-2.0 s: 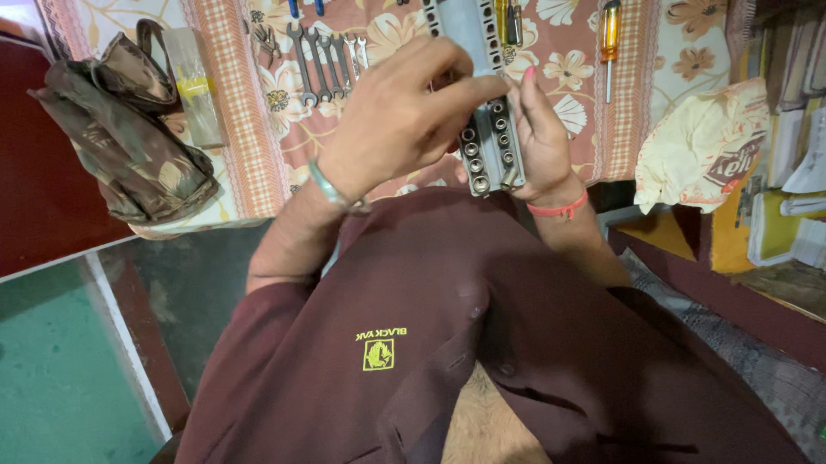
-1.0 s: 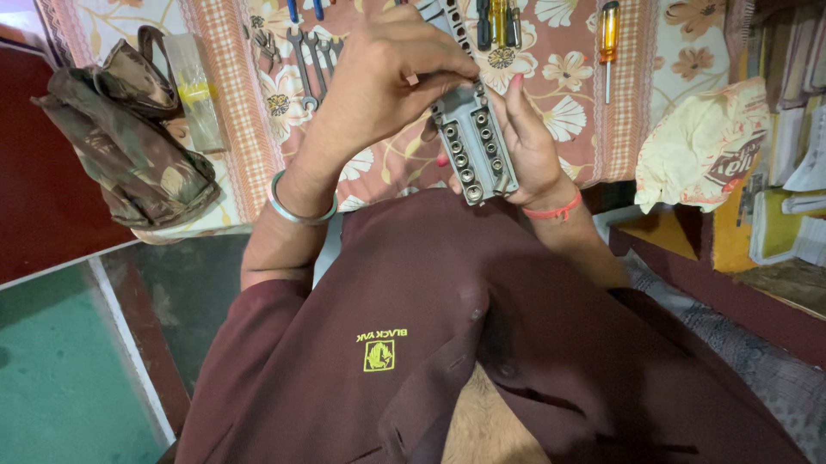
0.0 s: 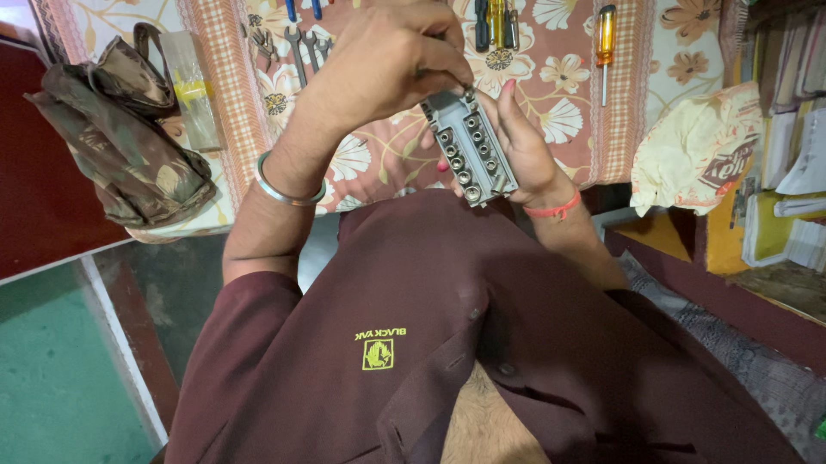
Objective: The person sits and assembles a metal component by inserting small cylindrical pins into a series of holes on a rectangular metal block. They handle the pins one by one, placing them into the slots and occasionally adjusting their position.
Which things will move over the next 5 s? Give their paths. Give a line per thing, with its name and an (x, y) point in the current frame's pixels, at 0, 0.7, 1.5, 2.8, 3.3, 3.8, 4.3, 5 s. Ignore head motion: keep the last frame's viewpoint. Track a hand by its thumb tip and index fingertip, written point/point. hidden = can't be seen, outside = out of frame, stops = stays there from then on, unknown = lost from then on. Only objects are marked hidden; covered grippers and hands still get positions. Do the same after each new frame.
grey socket and bit holder case: (452, 103) (448, 100) (443, 106) (445, 108) (459, 105) (451, 109) (441, 113) (436, 121)
small metal bit: hidden hidden hidden hidden (409, 140) (416, 105) (419, 122) (417, 130)
left hand: (455, 90)/(465, 75) (234, 46)/(231, 30) (270, 75)/(261, 70) (365, 135)/(366, 135) (404, 145)/(390, 120) (407, 112)/(410, 90) (408, 128)/(410, 108) (411, 133)/(417, 116)
right hand: (517, 82)/(440, 96) (491, 71)/(432, 103) (483, 77)/(421, 100) (486, 79)/(424, 102) (509, 80)/(446, 95) (502, 79)/(438, 97) (491, 81)/(424, 99) (483, 83)/(417, 104)

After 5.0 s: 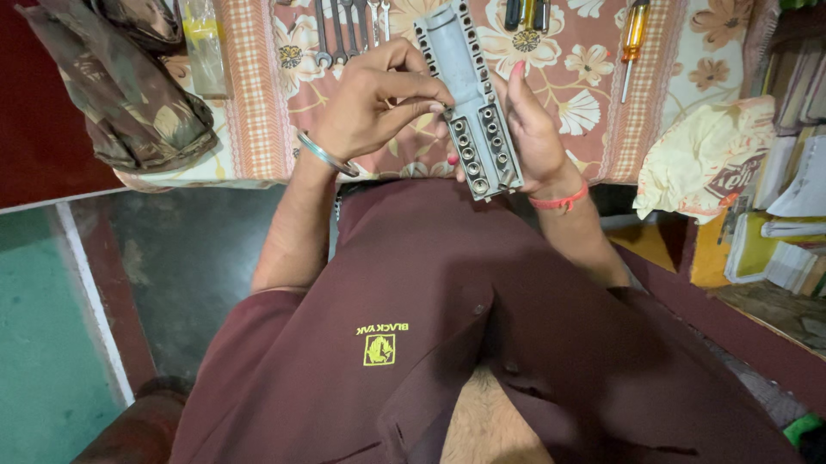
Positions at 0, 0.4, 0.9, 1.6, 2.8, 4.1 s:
grey socket and bit holder case: (467, 101) (471, 98) (472, 104) (474, 100) (489, 85) (485, 92)
small metal bit: (448, 108) (450, 107) (451, 116) (456, 109) hidden (412, 76)
left hand: (440, 110)/(451, 93) (441, 107)/(452, 90) (442, 115)/(454, 99) (445, 113)/(459, 91) (374, 71)/(374, 63) (407, 87)/(401, 77)
right hand: (524, 66)/(448, 79) (529, 64)/(452, 74) (530, 67)/(453, 81) (543, 63)/(453, 73) (549, 51)/(475, 75) (543, 59)/(471, 77)

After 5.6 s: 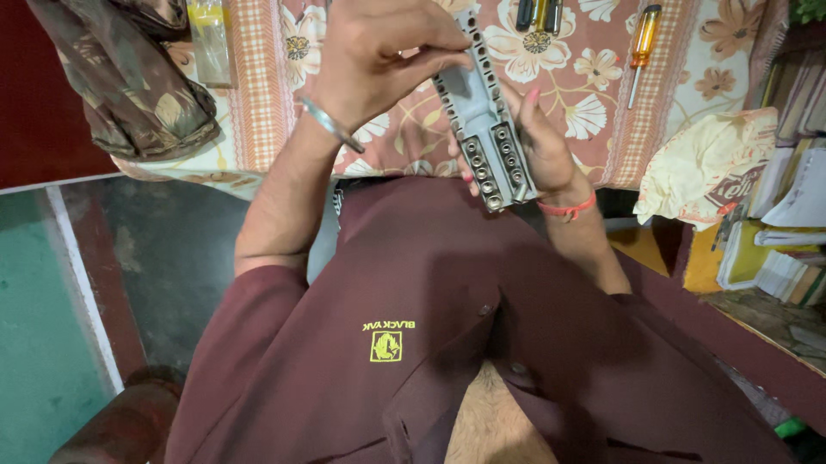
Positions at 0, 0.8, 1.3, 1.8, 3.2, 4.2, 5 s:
grey socket and bit holder case: (479, 116) (470, 120) (486, 96) (490, 94) (512, 74) (504, 85) (490, 100)
left hand: (467, 58)/(456, 36) (444, 68)/(442, 37) (271, 6)/outside (298, 20)/(286, 5) (479, 122)/(477, 63) (472, 110)/(464, 55) (444, 2)/outside
right hand: (538, 87)/(463, 77) (529, 94)/(453, 84) (553, 61)/(472, 79) (552, 63)/(475, 84) (498, 112)/(504, 49) (492, 123)/(491, 56) (468, 136)/(475, 62)

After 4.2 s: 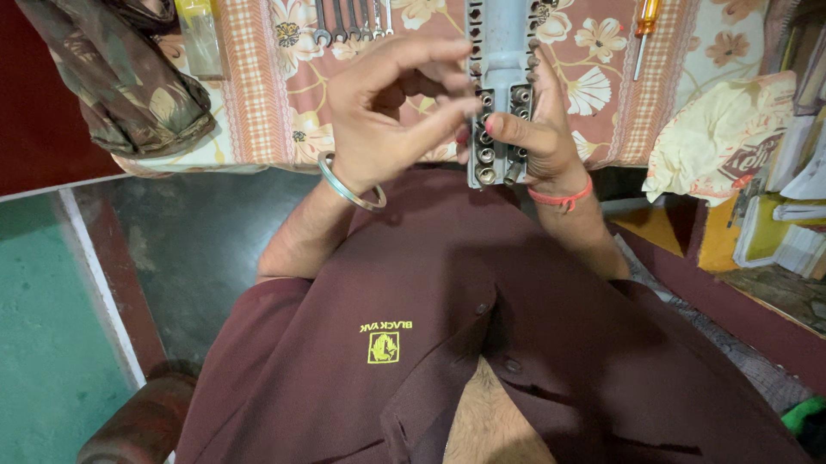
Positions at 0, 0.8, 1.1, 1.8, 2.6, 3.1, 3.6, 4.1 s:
grey socket and bit holder case: (502, 75) (487, 91) (483, 93) (471, 93) (486, 81) (498, 80) (489, 69) (490, 80)
small metal bit: (480, 101) hidden hidden (444, 4) hidden hidden hidden hidden
left hand: (468, 104)/(456, 45) outside outside (435, 7)/outside outside outside (405, 30)/outside (440, 86)/(435, 31)
right hand: (489, 117)/(488, 43) (465, 131)/(471, 50) (464, 132)/(466, 49) (444, 135)/(463, 59) (478, 119)/(472, 61) (489, 113)/(483, 61) (492, 113)/(475, 45) (484, 121)/(470, 54)

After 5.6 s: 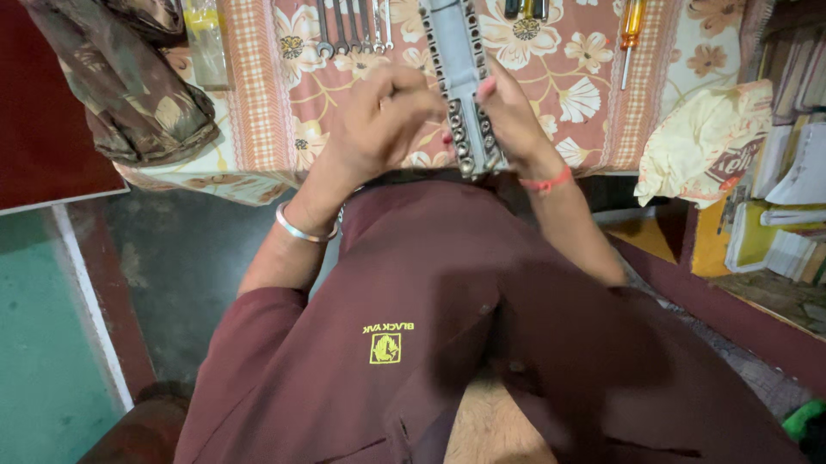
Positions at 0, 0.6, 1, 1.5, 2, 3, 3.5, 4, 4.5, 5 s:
grey socket and bit holder case: (465, 85) (483, 83) (475, 83) (466, 86) (470, 92) (487, 80) (487, 83) (491, 84) stops
left hand: (431, 113)/(435, 104) (403, 78)/(404, 65) (433, 98)/(439, 83) (432, 107)/(443, 98) (437, 118)/(448, 105) (405, 90)/(398, 78) (380, 56)/(385, 52) (411, 87)/(420, 68) (441, 95)/(447, 76) (454, 97)/(453, 77)
right hand: (493, 84)/(461, 53) (533, 75)/(469, 71) (525, 67)/(463, 64) (511, 67)/(459, 49) (520, 67)/(455, 72) (560, 42)/(472, 71) (562, 44)/(470, 71) (578, 45)/(472, 69) (584, 44)/(473, 74) (585, 39)/(476, 70)

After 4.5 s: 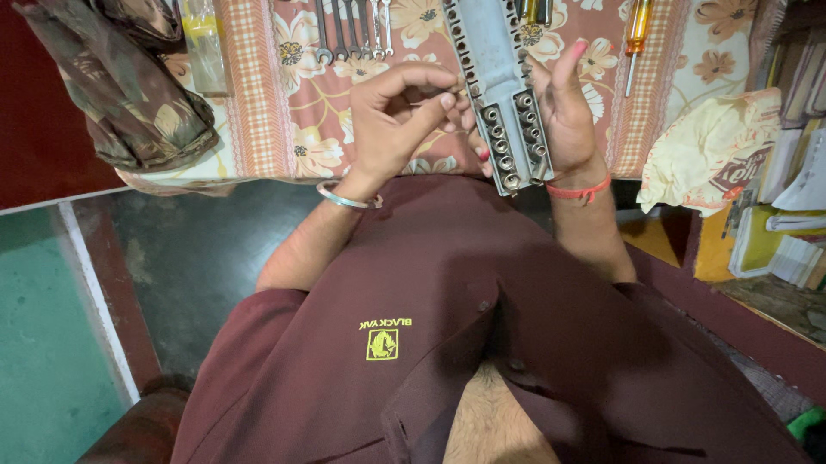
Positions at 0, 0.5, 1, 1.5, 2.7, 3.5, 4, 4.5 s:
grey socket and bit holder case: (499, 88) (502, 83) (495, 86) (492, 84) (485, 90) stops
small metal bit: (456, 90) (467, 91) (472, 92) (470, 94) (457, 89) (440, 83) (465, 108) (468, 108)
left hand: (446, 97)/(452, 78) (459, 99)/(459, 79) (457, 101)/(471, 79) (461, 98)/(465, 85) (449, 89)/(451, 76) (435, 90)/(434, 73) (452, 112)/(463, 93) (456, 114)/(466, 96)
right hand: (592, 47)/(479, 75) (593, 41)/(482, 72) (573, 42)/(476, 69) (559, 44)/(471, 95) (548, 58)/(464, 73) (557, 60)/(471, 75) (550, 65)/(464, 69) (548, 64)/(462, 61)

